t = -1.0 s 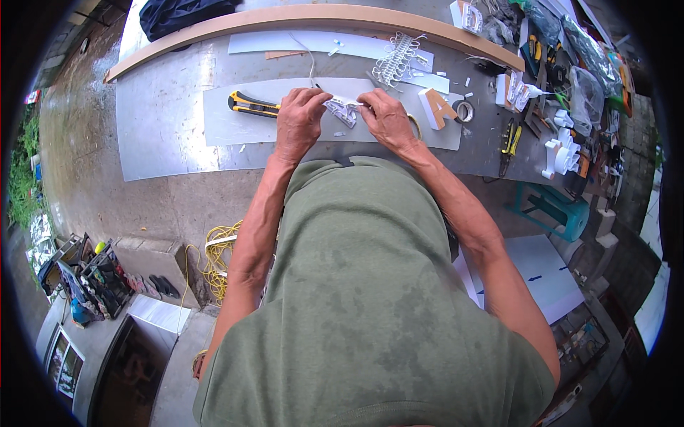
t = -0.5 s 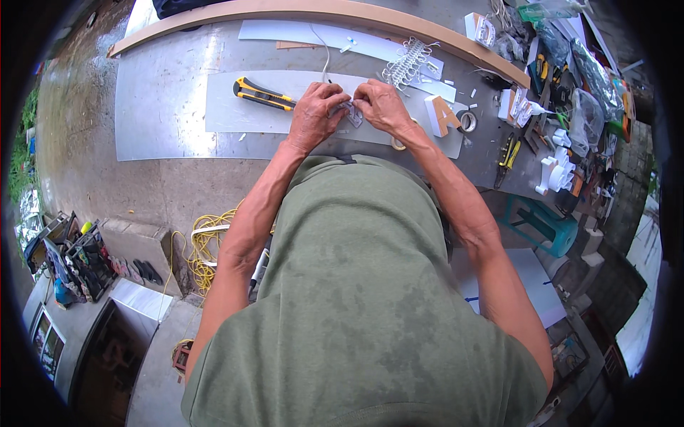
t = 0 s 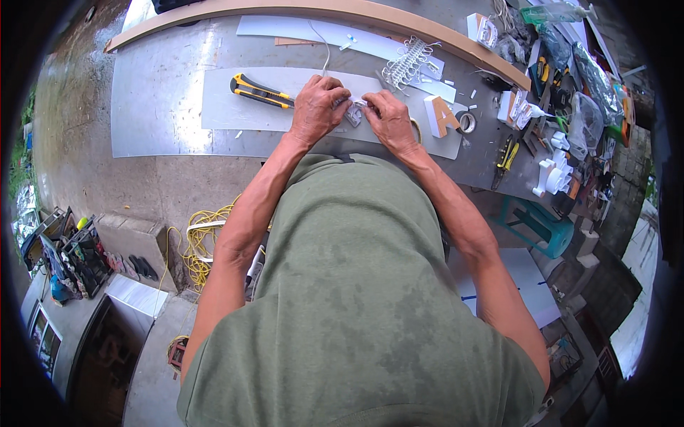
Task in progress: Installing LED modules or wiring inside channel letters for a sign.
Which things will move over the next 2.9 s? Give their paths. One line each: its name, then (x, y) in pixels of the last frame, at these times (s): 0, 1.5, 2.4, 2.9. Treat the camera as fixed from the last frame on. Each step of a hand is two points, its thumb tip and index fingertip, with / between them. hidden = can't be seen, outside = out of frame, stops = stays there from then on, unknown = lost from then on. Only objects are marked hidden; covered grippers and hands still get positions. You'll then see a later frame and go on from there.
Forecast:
left hand: (348, 104)/(347, 94) (338, 110)/(344, 95) (349, 118)/(353, 104) (335, 112)/(347, 95)
right hand: (363, 110)/(363, 102) (362, 118)/(361, 109) (365, 123)/(354, 114) (351, 123)/(357, 112)

